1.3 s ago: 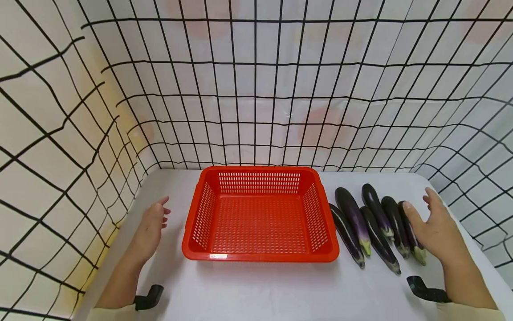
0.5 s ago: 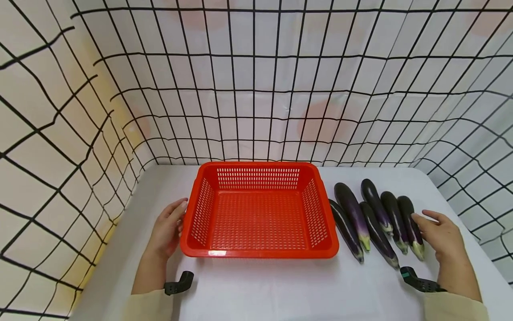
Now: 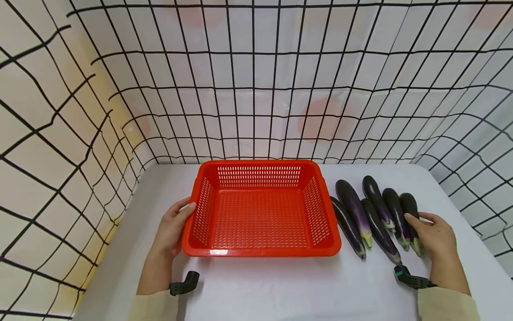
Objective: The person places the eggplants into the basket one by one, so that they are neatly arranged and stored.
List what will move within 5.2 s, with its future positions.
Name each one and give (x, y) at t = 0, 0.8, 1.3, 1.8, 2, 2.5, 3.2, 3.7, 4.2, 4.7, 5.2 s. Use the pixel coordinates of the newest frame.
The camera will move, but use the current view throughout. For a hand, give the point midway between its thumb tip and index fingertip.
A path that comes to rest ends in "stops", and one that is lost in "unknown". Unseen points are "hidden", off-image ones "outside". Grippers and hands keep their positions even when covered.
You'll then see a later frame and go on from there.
short dark purple eggplant: (411, 221) (417, 222) (412, 216) (407, 210) (405, 207) (377, 204) (328, 192) (300, 175) (265, 164) (239, 185) (225, 208)

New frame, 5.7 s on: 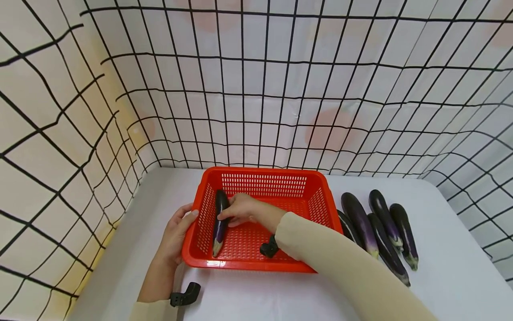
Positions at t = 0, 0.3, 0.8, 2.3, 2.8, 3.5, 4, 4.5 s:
curved dark purple eggplant: (405, 234) (405, 234) (405, 234) (405, 234) (405, 234) (405, 234) (405, 234) (419, 240)
right hand: (225, 214) (228, 213) (228, 212) (303, 172) (371, 175) (417, 208) (412, 221) (409, 217)

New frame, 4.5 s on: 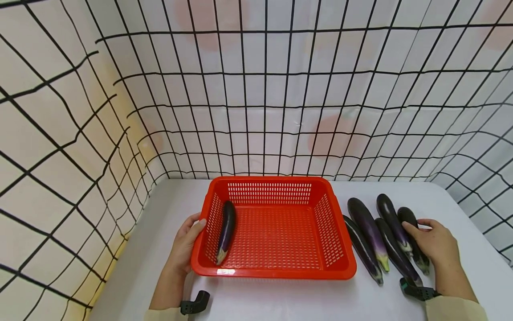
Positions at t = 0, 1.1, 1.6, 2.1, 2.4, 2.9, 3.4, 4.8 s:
curved dark purple eggplant: (414, 238) (418, 240) (415, 234) (425, 223) (422, 218) (408, 213) (387, 212) (293, 197)
right hand: (417, 221) (423, 217) (425, 216) (432, 208) (428, 206) (413, 199) (391, 198) (296, 180)

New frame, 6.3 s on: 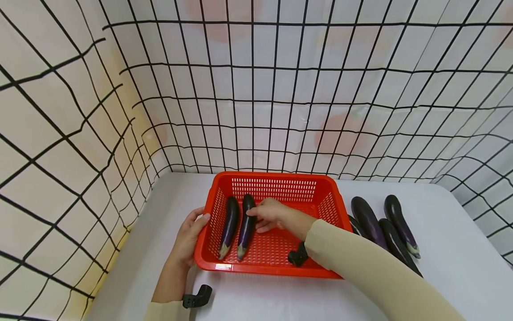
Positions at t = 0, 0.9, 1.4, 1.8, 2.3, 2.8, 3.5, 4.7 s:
right hand: (251, 213) (251, 211) (255, 208) (262, 201) (291, 183) (342, 183) (394, 193) (408, 221)

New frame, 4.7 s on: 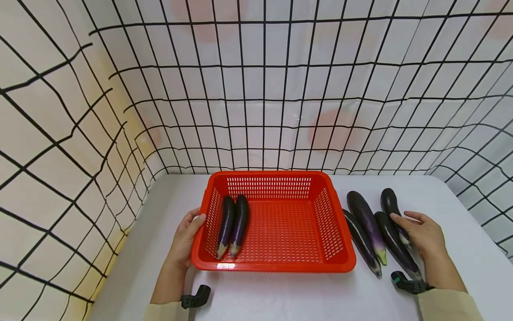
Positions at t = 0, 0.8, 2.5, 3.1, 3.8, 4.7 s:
glossy dark purple eggplant: (394, 216) (395, 216) hidden (368, 195) (334, 190) (278, 190)

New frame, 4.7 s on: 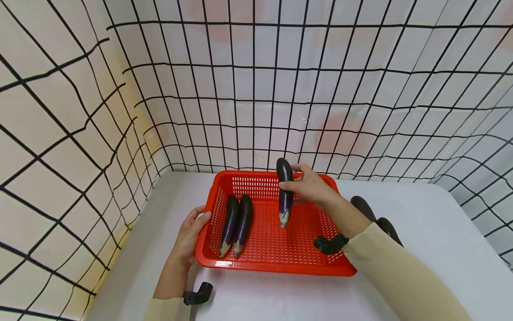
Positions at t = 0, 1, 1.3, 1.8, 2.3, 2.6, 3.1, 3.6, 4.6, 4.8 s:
glossy dark purple eggplant: (285, 191) (264, 212) (263, 219) (258, 223) stops
right hand: (288, 176) (266, 195) (265, 204) (261, 207) (263, 204) (263, 203) (264, 200) (273, 190) (332, 180) (343, 180)

